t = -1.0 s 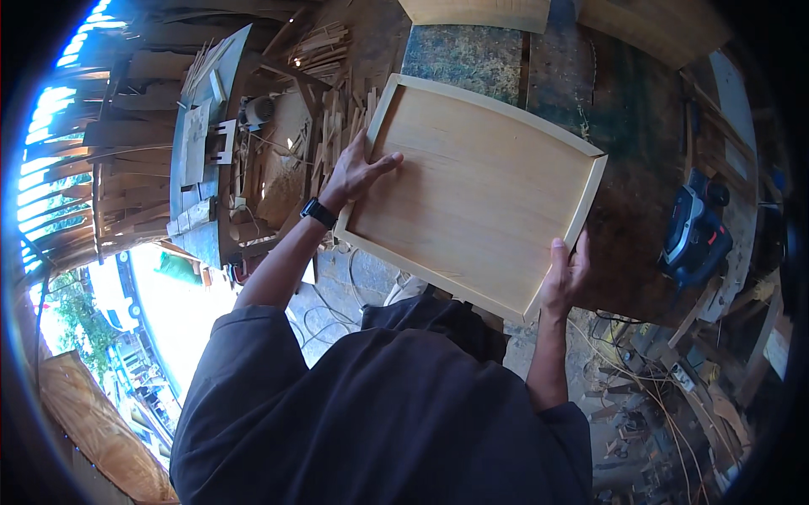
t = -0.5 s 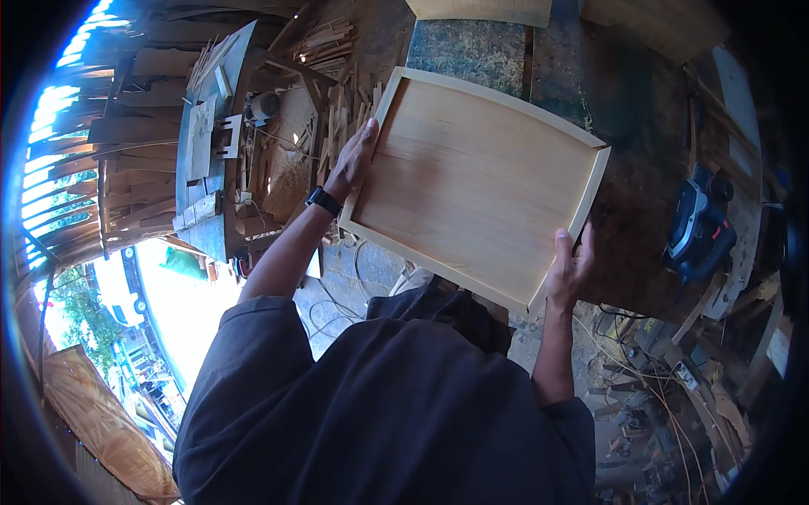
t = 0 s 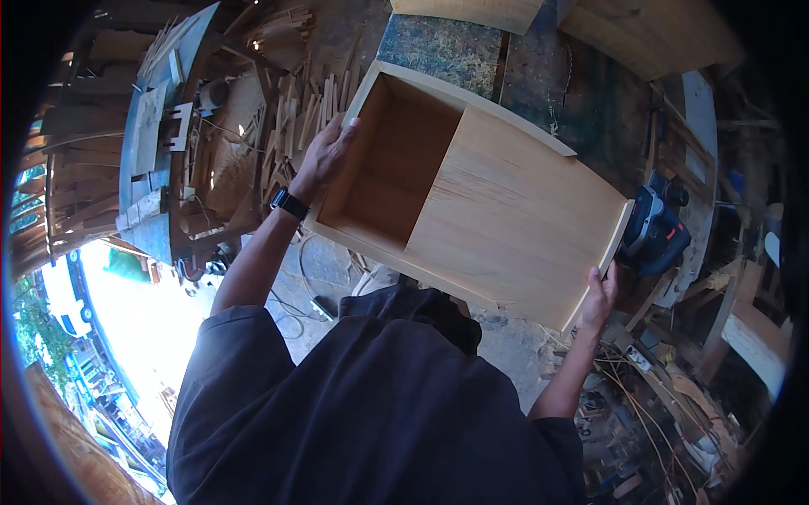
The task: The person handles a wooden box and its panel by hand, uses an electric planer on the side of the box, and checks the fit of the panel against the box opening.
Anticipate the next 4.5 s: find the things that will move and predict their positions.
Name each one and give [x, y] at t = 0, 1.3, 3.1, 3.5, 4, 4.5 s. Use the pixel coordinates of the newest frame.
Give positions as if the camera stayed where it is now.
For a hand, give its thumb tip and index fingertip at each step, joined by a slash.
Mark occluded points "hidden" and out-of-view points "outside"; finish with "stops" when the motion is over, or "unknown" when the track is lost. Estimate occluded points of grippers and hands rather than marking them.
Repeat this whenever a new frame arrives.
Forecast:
wooden sliding lid panel: [518, 217] [509, 204] [567, 254] [622, 302] [648, 419] [387, 192]
left hand: [355, 121]/[356, 122] [358, 170]/[367, 111] [345, 152]/[342, 131] [342, 149]/[340, 130] [514, 334]/[542, 142] [285, 226]/[304, 240]
right hand: [595, 267]/[602, 248] [575, 237]/[581, 227] [624, 315]/[638, 294] [664, 364]/[684, 344] [719, 403]/[740, 364] [696, 217]/[701, 195]

